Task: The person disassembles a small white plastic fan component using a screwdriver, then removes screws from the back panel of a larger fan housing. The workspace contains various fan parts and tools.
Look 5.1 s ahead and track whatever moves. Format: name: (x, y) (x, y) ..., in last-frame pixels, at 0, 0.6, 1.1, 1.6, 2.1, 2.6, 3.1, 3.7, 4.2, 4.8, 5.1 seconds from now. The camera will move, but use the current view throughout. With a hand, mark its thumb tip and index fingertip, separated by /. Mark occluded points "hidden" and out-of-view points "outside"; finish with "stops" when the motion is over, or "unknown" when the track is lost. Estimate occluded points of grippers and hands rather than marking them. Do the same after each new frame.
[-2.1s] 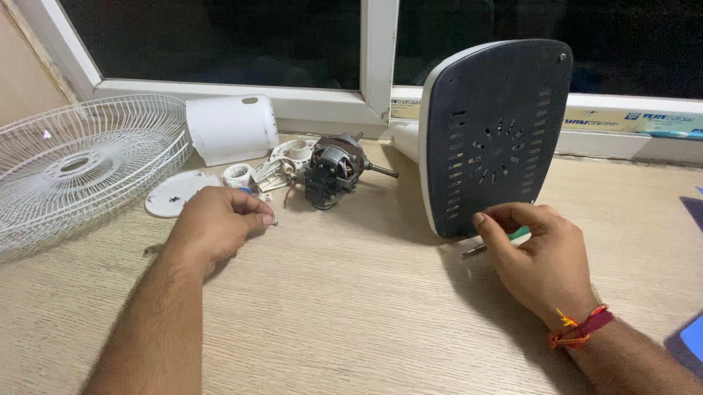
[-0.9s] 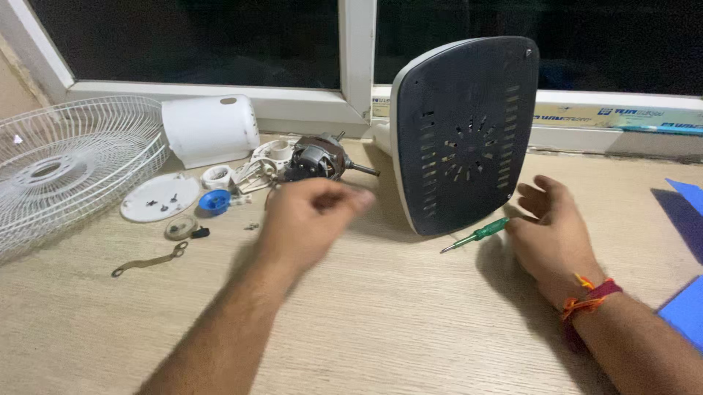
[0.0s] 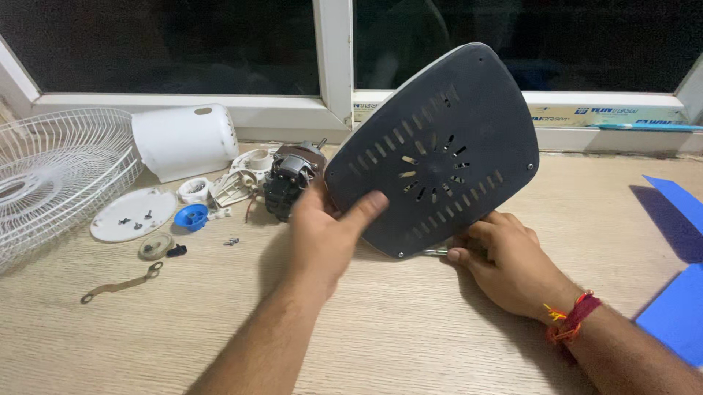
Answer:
white fan base with black bottom panel: (433, 156) (434, 169) (441, 167) (443, 166) (442, 164) (441, 164) (443, 162) stops
green-handled screwdriver: (448, 252) (452, 235) (429, 263) (419, 264) (415, 262) (417, 256) (417, 252) (423, 252) (437, 259) stops
small silver screw: (401, 255) (401, 255) (401, 255) (401, 255) (391, 242) (393, 241) (393, 239) (396, 238) stops
left hand: (381, 197)/(362, 174) (385, 211)/(362, 183) (392, 219)/(382, 212) (396, 219)/(386, 209) (396, 219)/(386, 212) (397, 218)/(385, 208) (397, 215)/(381, 205) (403, 217)/(380, 200) (405, 219)/(382, 199) stops
right hand: (444, 253)/(455, 248) (456, 238)/(463, 235) (438, 280)/(434, 272) (419, 273)/(416, 261) (427, 274)/(423, 269) (428, 250)/(417, 263) (422, 253)/(421, 266) (427, 246)/(434, 253) (427, 262)/(426, 257) (431, 260)/(431, 254) (424, 262)/(430, 235)

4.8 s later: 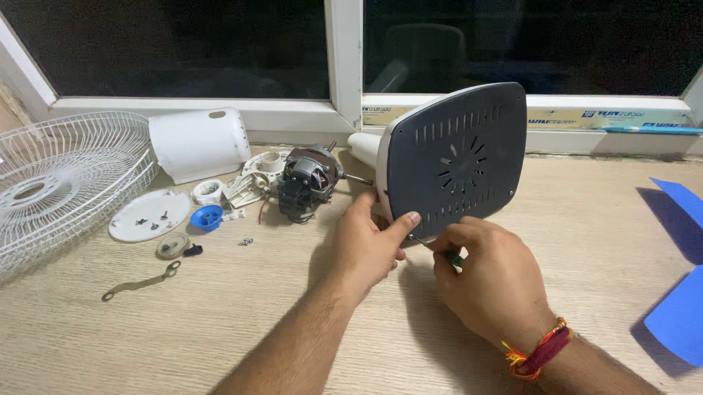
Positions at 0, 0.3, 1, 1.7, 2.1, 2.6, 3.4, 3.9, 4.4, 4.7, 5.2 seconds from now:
left hand: (416, 215)/(395, 201) (414, 213)/(394, 202) (414, 216)/(394, 205) (412, 215)/(393, 201) (412, 216)/(393, 204) (417, 215)/(399, 209) (419, 221)/(408, 205) (419, 220)/(406, 205) (422, 217)/(408, 205) (417, 217)/(402, 211) (416, 233)/(390, 235)
right hand: (439, 258)/(440, 252) (433, 259)/(439, 232) (430, 252)/(442, 235) (437, 252)/(444, 258) (426, 255)/(433, 239) (454, 262)/(448, 253) (434, 252)/(426, 233) (420, 252)/(429, 234) (429, 252)/(424, 238) (454, 235)/(445, 229) (423, 259)/(433, 246)

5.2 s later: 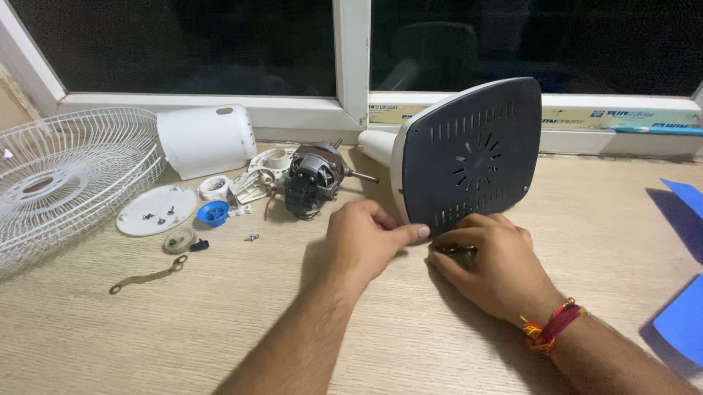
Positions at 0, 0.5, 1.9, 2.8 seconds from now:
green-handled screwdriver: (464, 250) (464, 250) (464, 250) (478, 246)
small silver screw: hidden (424, 252) hidden (254, 246)
left hand: (424, 232)/(397, 233) (422, 257)/(422, 246) (260, 236)/(255, 233) (434, 225)/(400, 221)
right hand: (430, 258)/(440, 245) (444, 242)/(437, 236) (445, 240)/(453, 236) (497, 253)/(490, 248)

